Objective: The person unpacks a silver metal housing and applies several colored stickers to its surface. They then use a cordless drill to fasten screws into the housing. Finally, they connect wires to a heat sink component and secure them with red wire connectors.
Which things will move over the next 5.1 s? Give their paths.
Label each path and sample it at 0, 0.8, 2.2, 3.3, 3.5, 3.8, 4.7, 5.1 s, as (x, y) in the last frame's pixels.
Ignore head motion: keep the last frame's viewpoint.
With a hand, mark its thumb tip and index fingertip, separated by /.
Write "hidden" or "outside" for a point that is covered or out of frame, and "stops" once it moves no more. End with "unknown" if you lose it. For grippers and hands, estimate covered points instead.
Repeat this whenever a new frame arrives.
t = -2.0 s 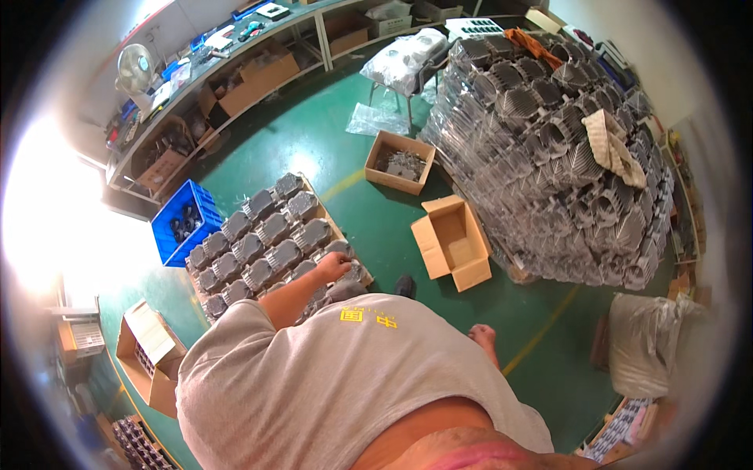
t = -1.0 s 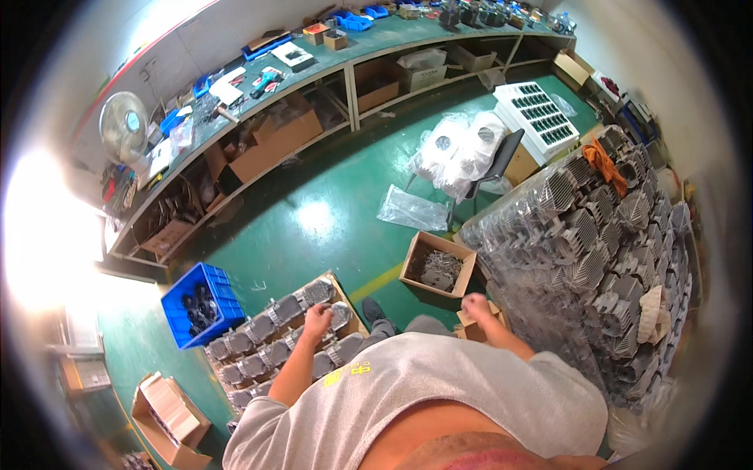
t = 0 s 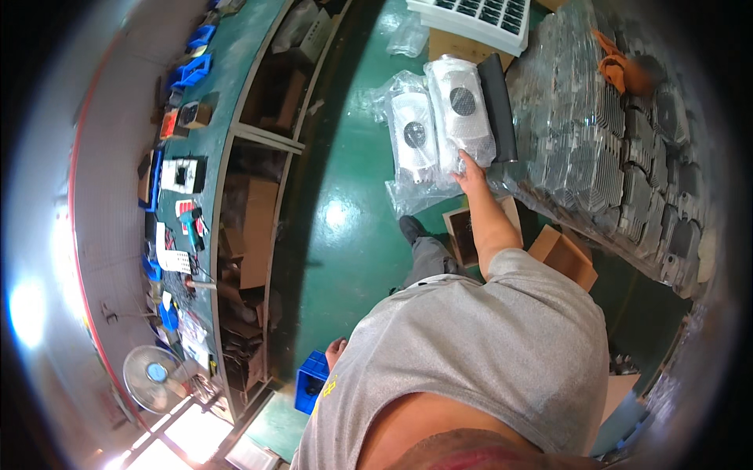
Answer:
silver metal housing: (460, 113) (455, 118) (218, 208) (185, 201) (164, 183) (161, 179) (161, 180) (139, 184)
clear plastic bag: (460, 117) (455, 120) (389, 91) (383, 89) stops
sheet of round holographic stickers: (174, 261) (174, 261) (174, 261) (174, 261) (174, 261) (174, 261) (182, 255) (153, 240)
left hand: (345, 341)/(346, 339) (302, 212)/(300, 205) (171, 242)/(176, 244) (158, 239)/(172, 234) (174, 237)/(180, 237) (205, 243)/(208, 247) (196, 257)/(196, 267) (166, 242)/(168, 239)
right hand: (461, 152)/(468, 155) (471, 181)/(478, 166) (437, 40)/(439, 45) (223, 170)/(228, 167) (203, 162)/(207, 164) (192, 164)/(199, 170) (192, 166)/(203, 173) (172, 183)/(175, 180)

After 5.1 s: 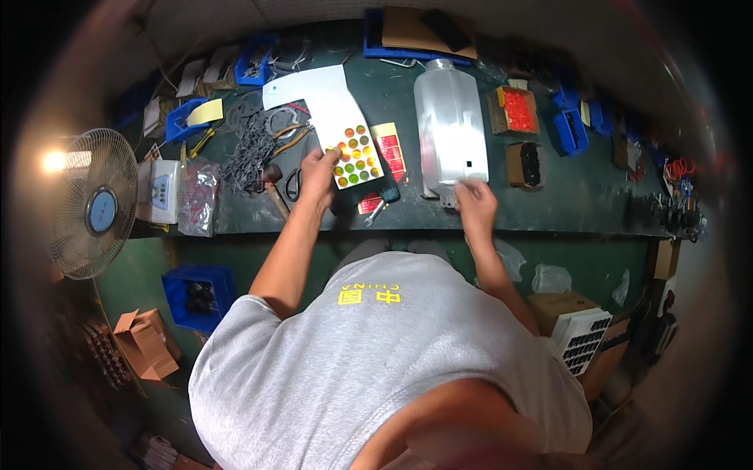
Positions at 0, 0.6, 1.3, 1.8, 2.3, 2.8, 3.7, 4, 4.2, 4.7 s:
sheet of round holographic stickers: (345, 139) (458, 143) (491, 154) (480, 169) (461, 162) (413, 189) (411, 190) stops
round holographic sticker: hidden (469, 147) (506, 144) (487, 160) (488, 146) (470, 152) stops
left hand: (339, 150)/(342, 146) (446, 161)/(443, 150) (464, 165)/(453, 141) (466, 158)/(463, 161) (445, 159)/(443, 162) (397, 179)/(398, 184) (402, 183)/(401, 187) stops
right hand: (457, 188)/(458, 183) (456, 157)/(457, 138) (491, 143)/(484, 141) (484, 161)/(474, 152) (482, 145)/(484, 135) (466, 150)/(472, 140) (466, 149)/(473, 141) (466, 149)/(473, 141) (465, 149)/(473, 141) (466, 140)/(484, 123)

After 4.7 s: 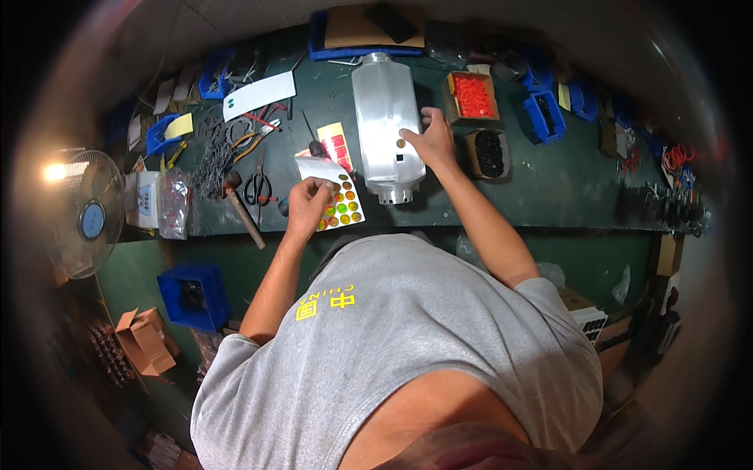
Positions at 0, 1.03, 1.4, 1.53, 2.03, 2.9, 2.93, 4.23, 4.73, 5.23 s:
sheet of round holographic stickers: (333, 194) (305, 176) (287, 175) stops
white sheet of oval stickers: (259, 95) (259, 95) (259, 95) (259, 95) (268, 91) (309, 129) (313, 129) (392, 106) (395, 113) (404, 121)
oval holographic sticker: hidden hidden hidden hidden hidden hidden hidden (386, 78) (384, 89) (390, 94)
left hand: (331, 184)/(332, 190) (308, 179)/(308, 178) (272, 159)/(259, 155) (255, 129)/(237, 129) (252, 105)/(238, 111) (310, 127)/(312, 118) (315, 128)/(317, 120) (380, 106)/(383, 86) (380, 105)/(384, 99) (385, 102)/(385, 101)
right hand: (402, 133)/(425, 113) (419, 111)/(434, 101) (469, 187)/(473, 182) (472, 206)/(477, 201) (469, 251)/(473, 248) (315, 114)/(311, 102) (321, 114)/(317, 104) (393, 84)/(396, 80) (393, 98)/(394, 92) (400, 99)/(402, 99)

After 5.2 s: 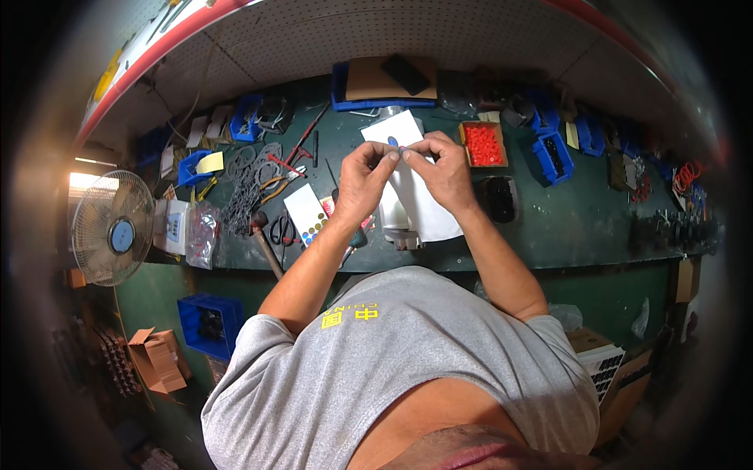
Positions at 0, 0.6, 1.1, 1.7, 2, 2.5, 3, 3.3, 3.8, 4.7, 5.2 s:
silver metal housing: (398, 211) (398, 211) (398, 211) (398, 211) (398, 211) (398, 211) (398, 211) (398, 211) (377, 182) (401, 173) (401, 171)
white sheet of oval stickers: (412, 174) (474, 190) (479, 213) (481, 211) (482, 209) (486, 208) (445, 168) (323, 161) (243, 165) stops
oval holographic sticker: (399, 149) (377, 164) (400, 164) (404, 165) (403, 166) (406, 166) (409, 166) (409, 166) (409, 166) hidden hidden
left hand: (396, 157)/(396, 155) (373, 164)/(369, 170) (395, 165)/(389, 168) (398, 166)/(391, 169) (399, 167)/(388, 169) (397, 166)/(383, 172) (438, 204)/(433, 189) (325, 183)/(326, 180) (336, 241)/(328, 217) (341, 241)/(343, 216) (323, 229)/(296, 222)
right hand: (409, 154)/(410, 153) (487, 166)/(485, 166) (496, 192)/(493, 193) (498, 193)/(494, 193) (498, 191)/(495, 192) (501, 189)/(498, 190) (481, 153)/(471, 146) (451, 217)/(465, 202) (397, 246)/(427, 237) (418, 241)/(402, 239) (448, 253)/(438, 254)

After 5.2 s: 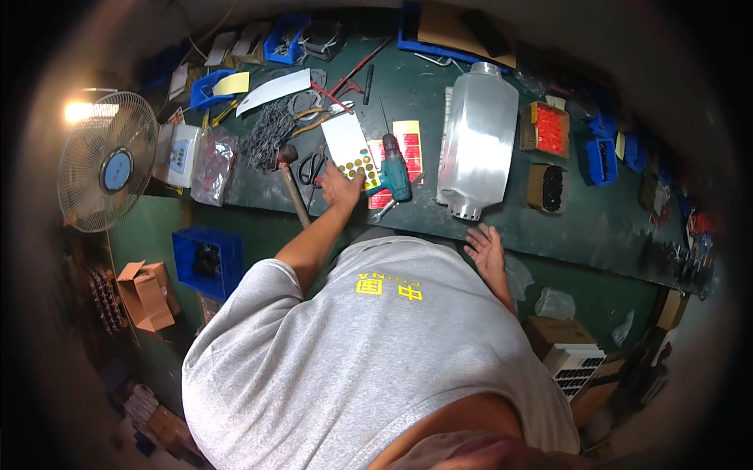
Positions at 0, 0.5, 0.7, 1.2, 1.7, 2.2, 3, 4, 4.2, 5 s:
sheet of round holographic stickers: (351, 153) (331, 139) (310, 133) (308, 117) stops
yellow strip of red labels: (408, 149) (408, 149) (408, 149) (408, 149) (412, 157) (425, 133) (465, 168) (377, 98) stops
red warning label: hidden hidden hidden hidden hidden hidden (504, 148) (548, 128) (521, 116) (504, 108)
left hand: (363, 174)/(331, 162) (306, 137)/(306, 134) (286, 144)/(284, 139) (405, 146)/(398, 114) (409, 136)/(409, 122) (430, 110)/(421, 104) (493, 155)/(493, 146) (483, 126)/(483, 128) (479, 106)/(499, 122) (483, 111)/(479, 117)
right hand: (492, 227)/(478, 225) (491, 232)/(483, 231) (488, 237)/(481, 237) (485, 238)/(480, 238) (487, 253)/(483, 252) (491, 185)/(508, 167) (494, 151)/(498, 133) (546, 128)/(547, 125) (499, 137)/(509, 123) (513, 117)/(518, 112)

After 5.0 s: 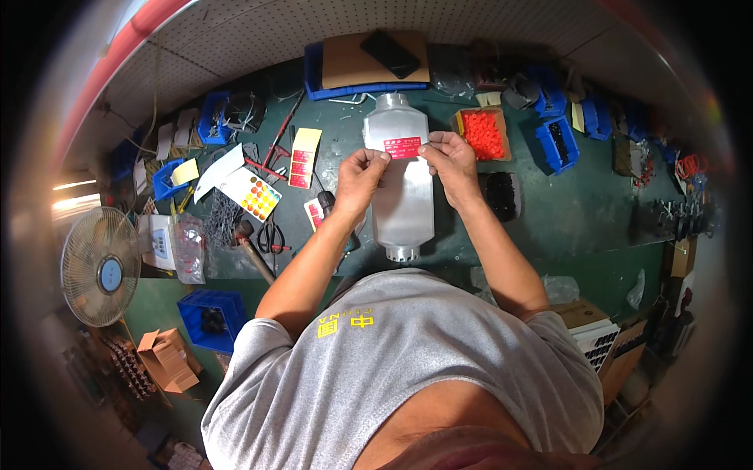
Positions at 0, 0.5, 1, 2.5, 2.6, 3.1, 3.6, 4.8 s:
teal cordless drill: (338, 228) (338, 228) (338, 228) (325, 228) (333, 228) (338, 226) (290, 244) (409, 257)
red warning label: (402, 148) (399, 126) stops
left hand: (386, 155)/(387, 160) (387, 131)/(378, 138) (388, 130)/(377, 135) (340, 202)/(332, 211) (338, 229)/(330, 230) (334, 243)/(322, 218) (297, 267)/(291, 248) (398, 260)/(413, 244)
right hand: (422, 148)/(429, 138) (413, 126)/(423, 118) (413, 125)/(425, 117) (410, 132)/(403, 118) (403, 140)/(395, 127) (457, 228)/(459, 224) (403, 251)/(410, 242) (383, 250)/(381, 244)

